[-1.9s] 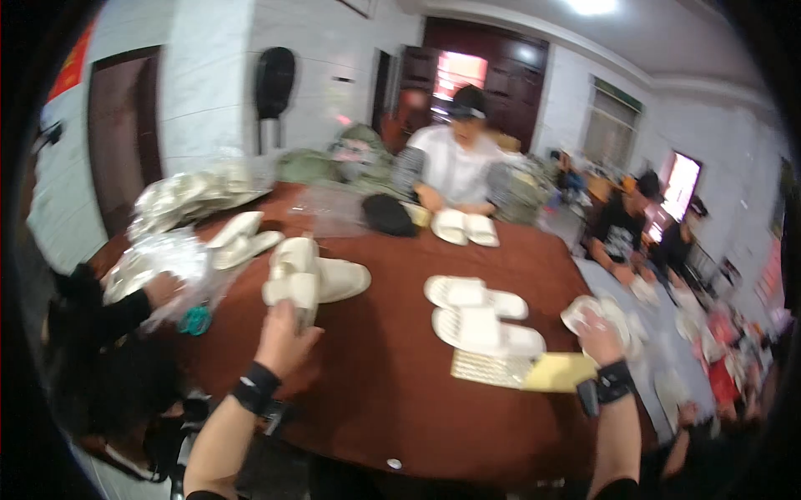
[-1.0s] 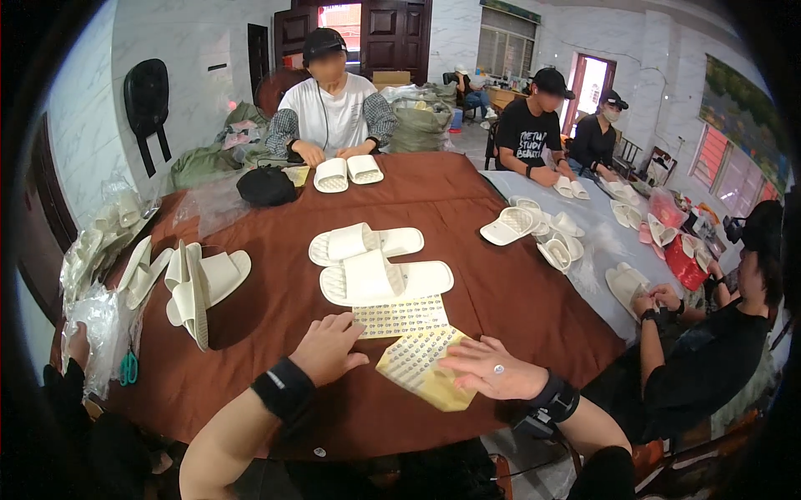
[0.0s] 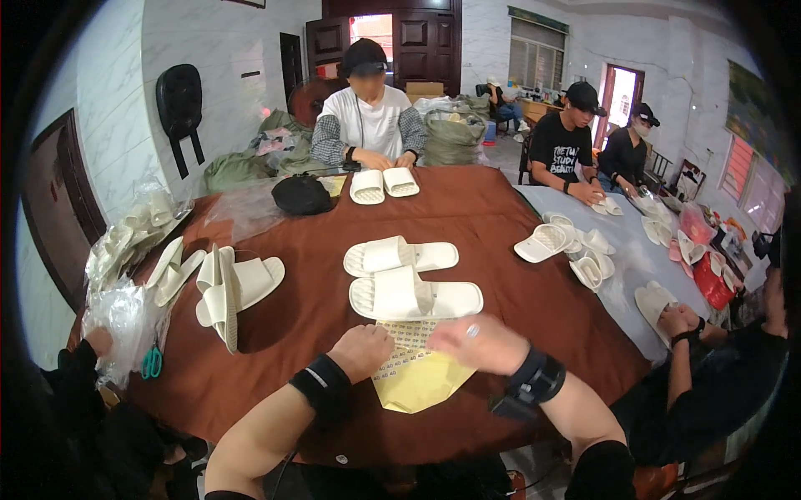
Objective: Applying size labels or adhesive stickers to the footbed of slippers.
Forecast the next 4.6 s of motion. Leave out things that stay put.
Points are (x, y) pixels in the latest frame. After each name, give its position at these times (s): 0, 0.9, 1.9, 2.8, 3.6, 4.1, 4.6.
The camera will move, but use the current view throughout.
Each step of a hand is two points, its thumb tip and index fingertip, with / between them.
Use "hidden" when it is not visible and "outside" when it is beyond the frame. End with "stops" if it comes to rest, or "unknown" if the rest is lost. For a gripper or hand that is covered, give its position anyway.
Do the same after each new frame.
white slipper: (219, 296) (219, 296) (219, 296) (250, 305) (263, 318) (288, 324) (292, 369)
white slipper: (229, 299) (229, 299) (229, 299) (267, 315) (282, 328) (327, 346) (329, 389)
white slipper: (413, 297) (400, 313) stops
white slipper: (400, 256) (400, 256) (405, 262) (414, 269) stops
small round size 45 sticker: (472, 331) (467, 336) (469, 261) (480, 276) (409, 351) hidden hidden
left hand: (381, 351)/(380, 347) (383, 353)/(381, 348) (356, 384)/(363, 362) (266, 326)/(238, 292) (255, 321)/(255, 327) (279, 352)/(278, 348) (265, 371)/(238, 330)
right hand: (433, 347)/(435, 341) (444, 356)/(440, 321) (441, 288)/(448, 257) (446, 295)/(451, 274) (356, 374)/(349, 346) (351, 354)/(342, 340) (349, 411)/(340, 377)

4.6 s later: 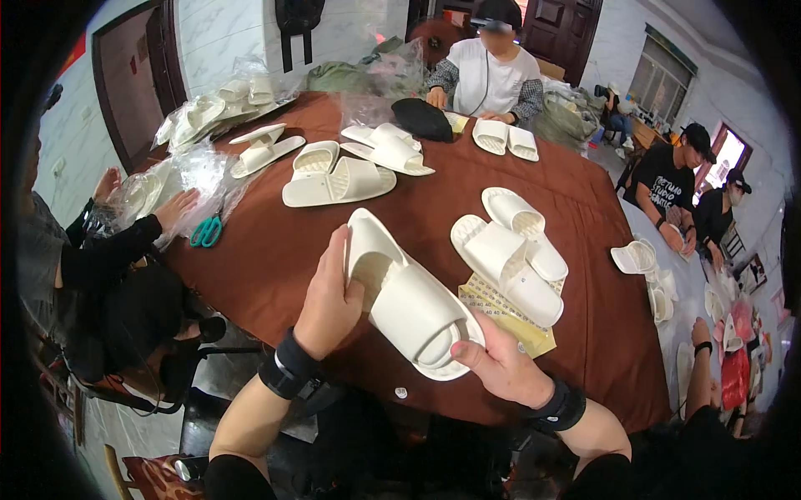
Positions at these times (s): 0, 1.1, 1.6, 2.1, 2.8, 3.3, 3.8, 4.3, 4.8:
white slipper: (394, 281) (370, 305) stops
white slipper: (419, 315) (436, 296) stops
small round size 45 sticker: hidden (528, 256) (534, 320) (548, 309) (490, 345) (491, 346) (479, 364) (360, 332) (368, 332)
left hand: (355, 275)/(347, 221) (339, 299)/(339, 270) (329, 387)/(337, 362) unknown
right hand: (452, 345)/(446, 306) (464, 246)/(462, 233) (475, 309)/(470, 300) (502, 312)/(501, 306) (470, 331)/(475, 321) (473, 338)/(474, 319) (478, 330)/(479, 324) (475, 333)/(475, 328) (472, 336)/(473, 330)

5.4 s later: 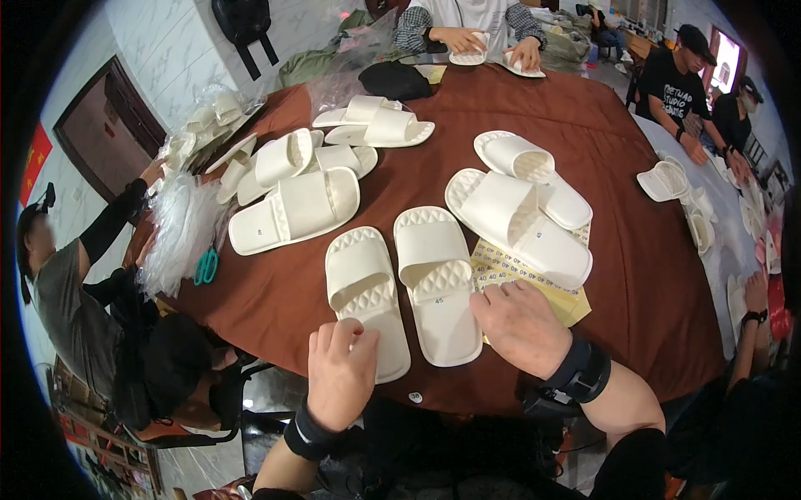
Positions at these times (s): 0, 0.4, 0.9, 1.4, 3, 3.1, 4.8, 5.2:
white slipper: (437, 285) (437, 285) (437, 285) (437, 285) (442, 255) (441, 253) (672, 203) (672, 203)
left hand: (369, 349)/(372, 336) (368, 367)/(374, 341) (369, 362)/(382, 333) (384, 361)/(393, 330) (360, 303)/(325, 251) (361, 307)/(321, 256) (318, 230)/(299, 193) (328, 209)/(297, 184)
right hand: (489, 315)/(489, 310) (489, 317)/(487, 311) (487, 314)/(490, 312) (469, 275)/(474, 273) (467, 260)/(486, 189) (470, 256)/(490, 188) (680, 209)/(673, 204) (655, 202)/(648, 183)

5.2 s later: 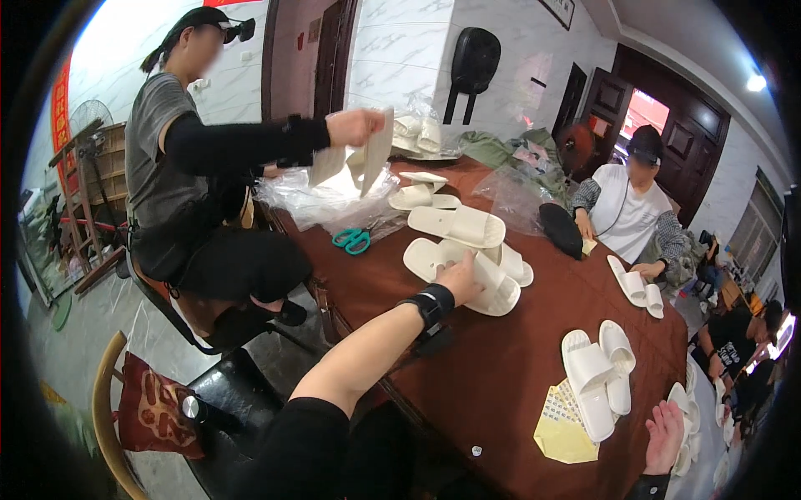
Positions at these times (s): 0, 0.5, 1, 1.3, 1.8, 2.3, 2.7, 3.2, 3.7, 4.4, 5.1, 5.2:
white slipper: (463, 275) (481, 302) (512, 392) (508, 399) (522, 373) (530, 374) stops
white slipper: hidden (474, 320) (491, 322) (480, 325) (474, 335) (486, 361) (484, 361) (485, 347) stops
left hand: (480, 287)/(470, 252) (499, 308)/(500, 294) (501, 391)/(502, 387) (453, 322)/(460, 294) (440, 358)/(449, 332) (458, 407)/(464, 379) (459, 392)/(467, 377) (486, 426)/(503, 413) (486, 425)/(503, 413) unknown
right hand: (670, 414)/(672, 401) (591, 397)/(592, 375) (564, 376)/(562, 359) (565, 378)/(561, 360) (572, 367)/(569, 348) (547, 385)/(554, 359) (552, 388)/(554, 372) (535, 400)/(533, 387) stops

